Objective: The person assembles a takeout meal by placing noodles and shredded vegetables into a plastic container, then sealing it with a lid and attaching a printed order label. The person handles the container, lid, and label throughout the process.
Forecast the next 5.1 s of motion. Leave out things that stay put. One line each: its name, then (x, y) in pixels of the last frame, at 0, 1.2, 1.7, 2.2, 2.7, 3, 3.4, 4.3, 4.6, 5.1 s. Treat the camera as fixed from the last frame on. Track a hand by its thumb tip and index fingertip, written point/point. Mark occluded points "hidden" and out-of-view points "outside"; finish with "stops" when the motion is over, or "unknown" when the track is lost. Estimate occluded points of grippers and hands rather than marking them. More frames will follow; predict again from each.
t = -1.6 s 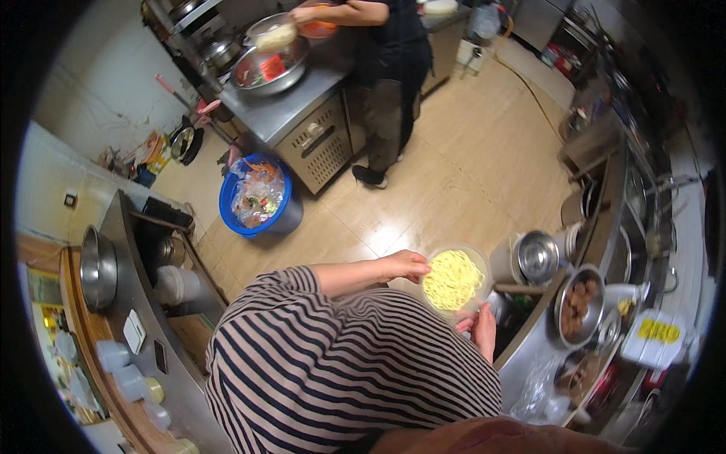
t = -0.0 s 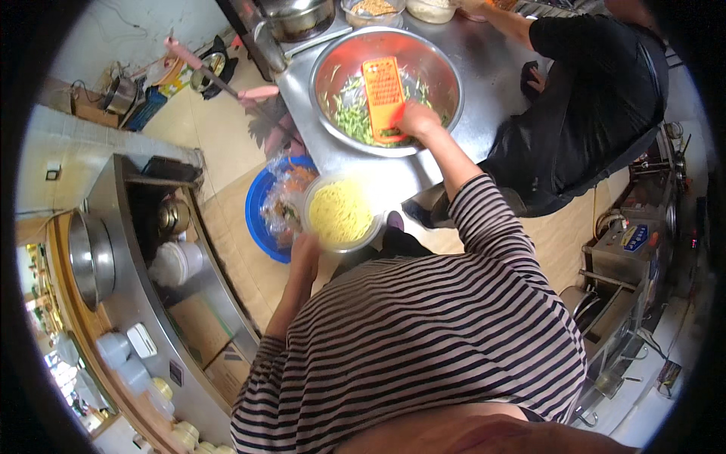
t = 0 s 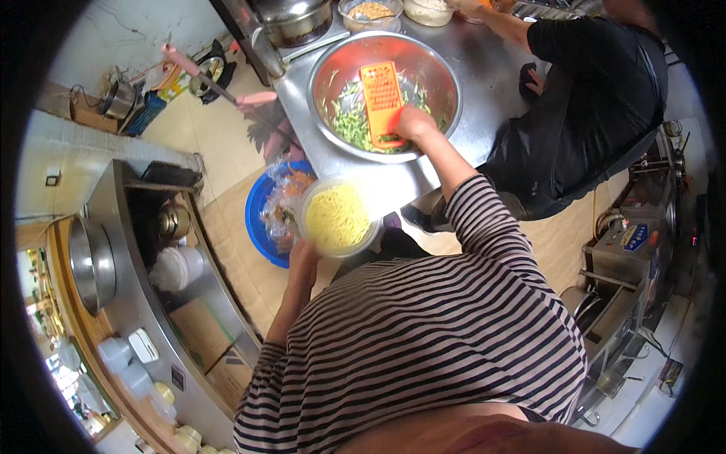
clear plastic container of noodles: (339, 217) (310, 211) (364, 240) (446, 384) outside outside stops
orange plastic grater: (383, 104) (385, 98) (371, 371) stops
left hand: (311, 238)/(318, 233) (287, 248)/(293, 236) (323, 225)/(330, 220) (430, 335)/(428, 330) (458, 422)/(455, 420) (465, 441)/(465, 429) (471, 450)/(473, 450) (455, 433)/(457, 434) (450, 431)/(453, 430) (441, 432)/(442, 429)
right hand: (393, 128)/(404, 115) (363, 127)/(366, 126) (424, 254)/(422, 253) (414, 397)/(413, 395) outside outside (461, 449)/(469, 446) (481, 420)/(483, 408) (474, 418)/(474, 410) (474, 419)/(468, 396)

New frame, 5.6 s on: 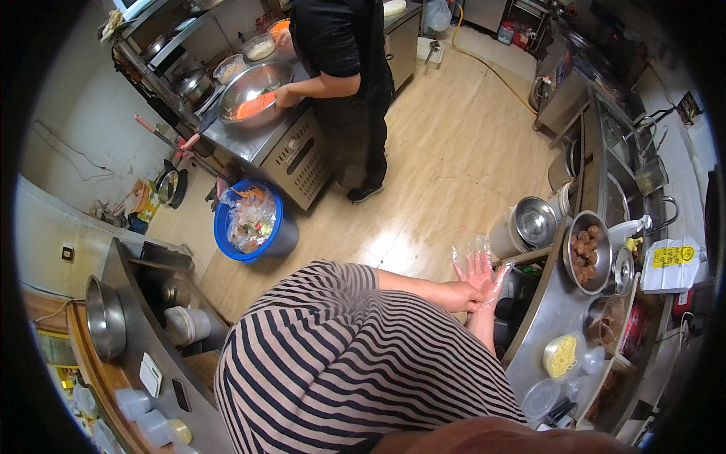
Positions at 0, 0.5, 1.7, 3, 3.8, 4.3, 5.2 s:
clear plastic container of noodles: (561, 355) (561, 355) (535, 316) (318, 115) (238, 115) (232, 77) (236, 59)
handful of shredded cucumber: hidden hidden hidden hidden (257, 130) (226, 79) (244, 98)
left hand: (475, 310)/(472, 308) (476, 314)/(472, 312) (454, 294)/(447, 292) (298, 170)/(309, 166) (233, 166)/(240, 170) (231, 127)/(235, 135) (233, 106)/(235, 114)
right hand: (507, 267)/(483, 252) (521, 269)/(502, 246) (520, 340)/(517, 338) (342, 92)/(340, 99) (263, 125)/(245, 130) (230, 82)/(223, 86) (238, 79)/(232, 82)

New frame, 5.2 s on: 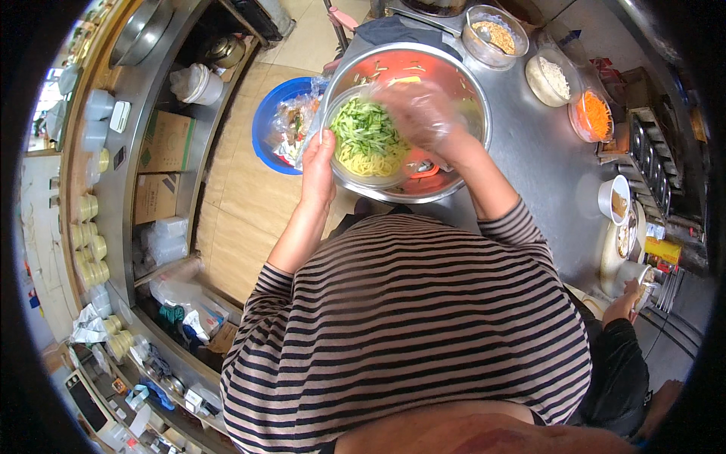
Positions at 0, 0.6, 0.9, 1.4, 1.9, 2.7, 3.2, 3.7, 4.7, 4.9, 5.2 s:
clear plastic container of noodles: (369, 136) (303, 125) (327, 122) (351, 124) (367, 133) (433, 128) (463, 121) (508, 121) (530, 115) stops
handful of shredded cucumber: (365, 126) (296, 114) (321, 111) (347, 111) (366, 121) (433, 117) (463, 109) (509, 109) (531, 102) stops
handful of shredded cucumber: hidden (376, 130) (404, 81) (357, 107) hidden hidden hidden hidden hidden hidden hidden
handful of shredded carrot: hidden hidden hidden hidden (594, 117) (594, 117) (596, 120) (601, 119) (536, 129) stops
left hand: (322, 129)/(334, 120) (251, 140)/(268, 129) (276, 130)/(290, 122) (303, 126)/(315, 116) (315, 130)/(332, 124) (393, 108)/(398, 111) (430, 97)/(429, 98) (484, 93)/(480, 92) (507, 89)/(511, 104) (507, 89)/(511, 103) (504, 86)/(510, 97)
right hand: (391, 106)/(382, 95) (387, 146)/(381, 142) (404, 91)/(399, 78) (432, 78)/(428, 72) (535, 115)/(531, 119) (594, 124)/(596, 128) (596, 124)/(600, 126) (601, 119)/(606, 121) (561, 126)/(562, 110) (552, 128)/(549, 117) (593, 107)/(591, 103)

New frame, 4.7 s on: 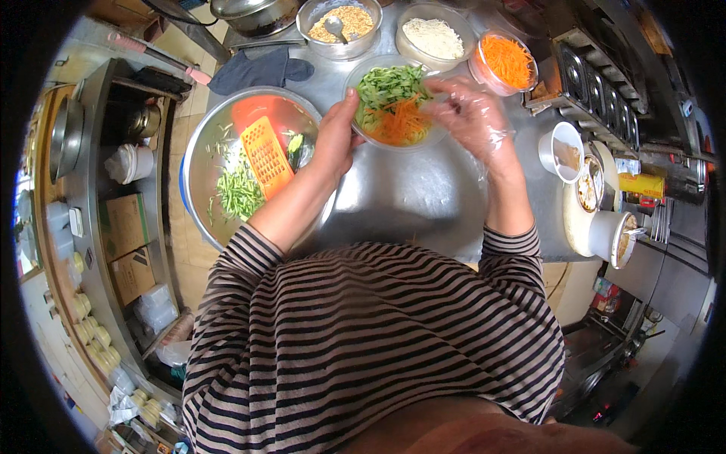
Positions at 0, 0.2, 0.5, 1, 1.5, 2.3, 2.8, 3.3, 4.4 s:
clear plastic container of noodles: (394, 104) (395, 103) (390, 103) (343, 111) (341, 110) (347, 94) (322, 99) (223, 189) (267, 415)
handful of shredded cucumber: (390, 87) (392, 86) (387, 86) (338, 93) (338, 92) (343, 77) (302, 86) (205, 183) (269, 420)
handful of shredded carrot: (402, 121) (393, 129) (389, 129) (340, 139) (341, 138) (350, 121) (321, 131) (240, 218) (274, 415)
handful of white bean sprouts: (433, 39) (433, 39) (433, 39) (433, 39) (437, 39) (462, 5) (340, 96) (237, 189) (257, 415)
left hand: (349, 90)/(367, 101) (348, 90)/(367, 100) (337, 92)/(358, 96) (279, 113)/(300, 102) (279, 111)/(300, 104) (292, 96)/(311, 91) (263, 113)/(286, 101) (191, 227)/(207, 201) (284, 427)/(281, 418)
right hand: (424, 110)/(423, 86) (414, 117)/(405, 103) (471, 61)/(467, 58) (434, 44)/(439, 38) (441, 47)/(443, 36) (466, 12)/outside (372, 84)/(345, 60) (239, 180)/(222, 185) (218, 413)/(219, 411)

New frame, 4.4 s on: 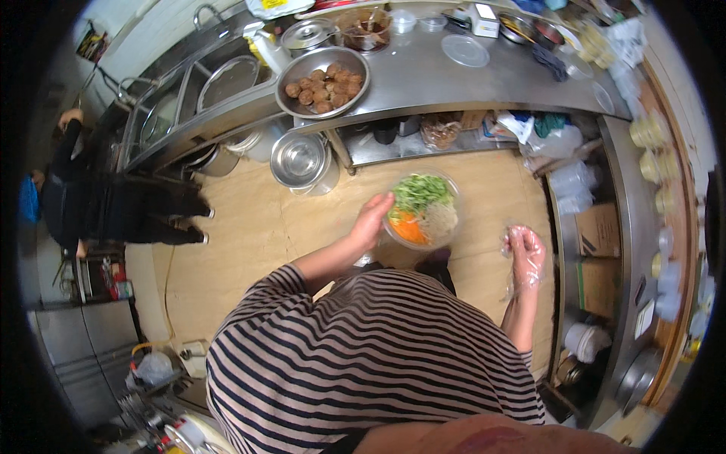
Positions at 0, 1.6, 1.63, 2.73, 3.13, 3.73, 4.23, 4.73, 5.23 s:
clear plastic container of noodles: (422, 209) (374, 67) (383, 65) (502, 59) (489, 53) (498, 58) stops
handful of shredded cucumber: (419, 192) (377, 35) (386, 33) (503, 40) (491, 35) (495, 40) (500, 40) (502, 39) (503, 32)
handful of shredded carrot: (408, 229) (388, 77) (398, 74) (511, 57) (498, 51) (504, 56) stops
handful of white bean sprouts: (439, 219) (383, 73) (393, 69) hidden hidden hidden hidden hidden hidden
left hand: (389, 194)/(397, 196) (323, 107)/(327, 108) (335, 101)/(338, 104) (476, 60)/(481, 66) (462, 57)/(465, 63) (474, 59)/(473, 69) (466, 62)/(468, 73) (462, 61)/(467, 72) (455, 51)/(453, 54)
right hand: (512, 232)/(509, 230) (377, 48)/(370, 51) (394, 41)/(385, 44) (508, 62)/(502, 52) (501, 57)/(496, 47) (500, 56)/(495, 47) (489, 66)/(479, 55) (484, 64)/(474, 52) (492, 43)/(486, 41)

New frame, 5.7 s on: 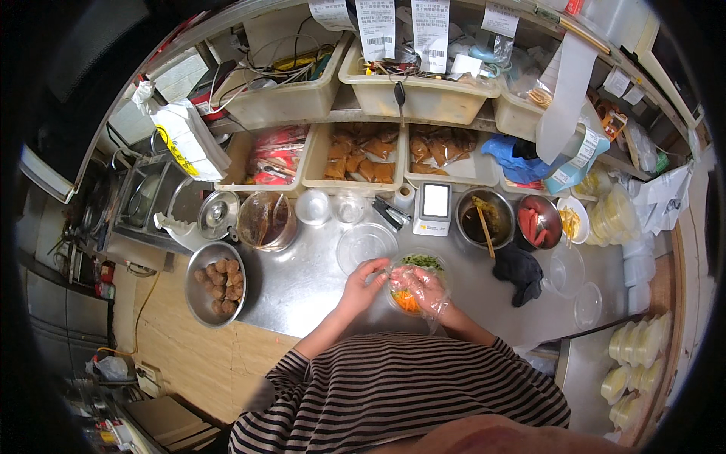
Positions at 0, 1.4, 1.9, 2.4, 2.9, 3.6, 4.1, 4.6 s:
clear round plastic lid: (368, 252) (368, 252) (368, 252) (351, 252) (423, 277) stops
left hand: (386, 277)/(386, 263) (420, 275)/(425, 246) (338, 258)/(328, 253) (321, 247)/(316, 238) (425, 318)/(433, 313) (418, 312)/(412, 260) (411, 321)/(409, 261) (348, 227)/(344, 218)
right hand: (404, 276)/(395, 273) (528, 285)/(508, 268) (525, 301)/(525, 303) (508, 290)/(509, 287) (450, 274)/(457, 271) (443, 276)/(446, 258) (437, 277)/(444, 257) (464, 274)/(466, 265)

